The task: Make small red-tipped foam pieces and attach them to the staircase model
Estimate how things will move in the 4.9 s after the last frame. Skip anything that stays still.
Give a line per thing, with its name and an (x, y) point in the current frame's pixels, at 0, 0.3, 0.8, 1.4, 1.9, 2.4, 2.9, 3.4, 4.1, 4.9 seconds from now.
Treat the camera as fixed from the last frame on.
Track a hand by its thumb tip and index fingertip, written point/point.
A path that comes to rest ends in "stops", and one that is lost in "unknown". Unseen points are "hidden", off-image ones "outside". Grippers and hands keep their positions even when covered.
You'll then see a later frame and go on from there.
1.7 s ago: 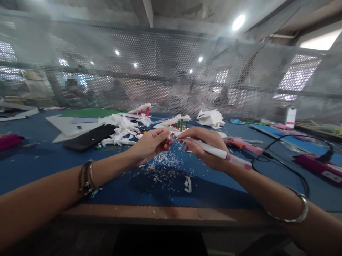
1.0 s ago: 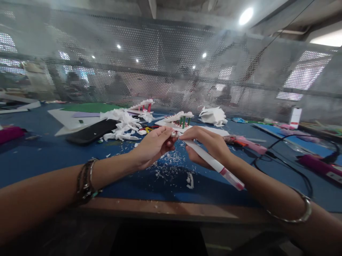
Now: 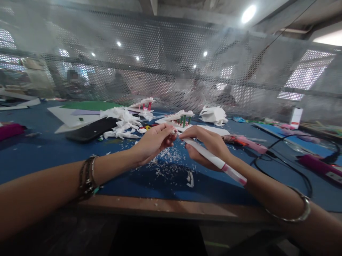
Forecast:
white pen-style craft knife with pink cap: (212, 159) (216, 154) (219, 152) (220, 152) (224, 151) (220, 151) (225, 151) (221, 147) (226, 141) (226, 142)
right hand: (189, 145)/(180, 139) (190, 144)/(182, 138) (192, 144)/(184, 137) (192, 144)/(183, 139) (192, 143)/(183, 141) (191, 143)/(182, 140) (191, 143)/(183, 141) (192, 139)/(186, 136) (196, 134)/(190, 135) (195, 135)/(189, 137)

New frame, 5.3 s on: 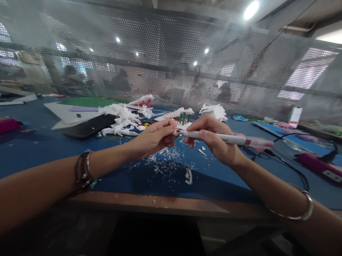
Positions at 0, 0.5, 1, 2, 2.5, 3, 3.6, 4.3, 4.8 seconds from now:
white pen-style craft knife with pink cap: (227, 139) (226, 136) (227, 139) (229, 143) (228, 144) (229, 145) (231, 146) (230, 149) (225, 155)
right hand: (197, 131)/(191, 132) (197, 129)/(191, 131) (196, 131)/(190, 133) (195, 135)/(189, 136) (196, 136)/(188, 138) (196, 137)/(188, 139) (196, 136)/(189, 137) (196, 138)/(186, 139) (194, 140)/(184, 141)

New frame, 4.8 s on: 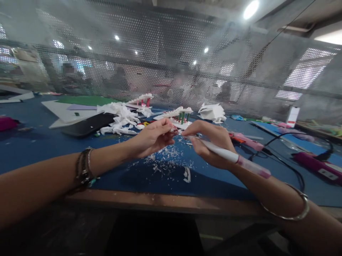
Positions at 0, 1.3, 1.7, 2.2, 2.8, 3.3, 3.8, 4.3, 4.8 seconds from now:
white pen-style craft knife with pink cap: (223, 153) (216, 160) (212, 159) (215, 155) (216, 151) (200, 150) (197, 156) (221, 148) (235, 142)
left hand: (174, 125)/(169, 129) (176, 125)/(170, 129) (177, 125)/(169, 130) (177, 126)/(169, 131) (177, 127)/(170, 131) (181, 128)/(174, 133) (181, 130)/(180, 138) (182, 134)/(184, 133) (181, 133)/(183, 131)
right hand: (193, 139)/(183, 140) (189, 141)/(180, 143) (189, 140)/(180, 142) (193, 137)/(182, 138) (191, 133)/(183, 131) (175, 141)/(175, 130) (180, 138)/(174, 132) (190, 131)/(181, 123) (199, 132)/(193, 133)

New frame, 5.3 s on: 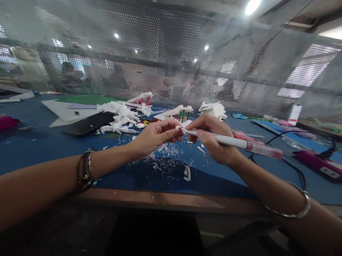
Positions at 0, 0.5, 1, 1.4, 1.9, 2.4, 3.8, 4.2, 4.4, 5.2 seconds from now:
white pen-style craft knife with pink cap: (231, 141) (232, 140) (228, 143) (225, 143) (225, 146) (225, 146) (224, 140) (230, 139) (227, 140) (224, 142)
left hand: (181, 131)/(183, 131) (182, 131)/(182, 131) (180, 131)/(177, 131) (179, 131)/(177, 131) (179, 131)/(177, 131) (179, 131)/(176, 132) (182, 135)/(183, 126) (180, 132)/(181, 133) (181, 133)/(181, 134) (181, 133)/(179, 137)

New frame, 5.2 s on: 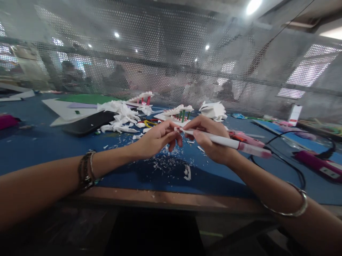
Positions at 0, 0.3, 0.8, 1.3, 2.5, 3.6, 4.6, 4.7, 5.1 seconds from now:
white pen-style craft knife with pink cap: (224, 142) (224, 141) (226, 143) (228, 140) (230, 143) (231, 142) (236, 136) stops

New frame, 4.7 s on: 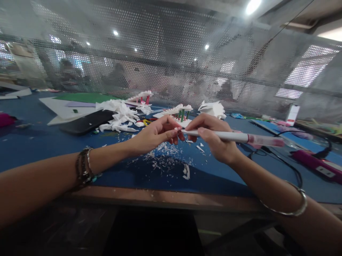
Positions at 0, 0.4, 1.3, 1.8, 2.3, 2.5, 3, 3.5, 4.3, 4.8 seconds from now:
white pen-style craft knife with pink cap: (231, 137) (234, 137) (236, 139) (234, 141) (233, 143) (236, 145) (233, 145) (229, 144) (236, 139) (196, 141)
right hand: (198, 129)/(190, 134) (199, 129)/(191, 134) (201, 131)/(192, 134) (200, 132)/(190, 136) (201, 134)/(189, 138) (202, 134)/(190, 137) (200, 135)/(188, 138) (197, 134)/(186, 136) (202, 127)/(193, 129) (196, 136)/(188, 136)

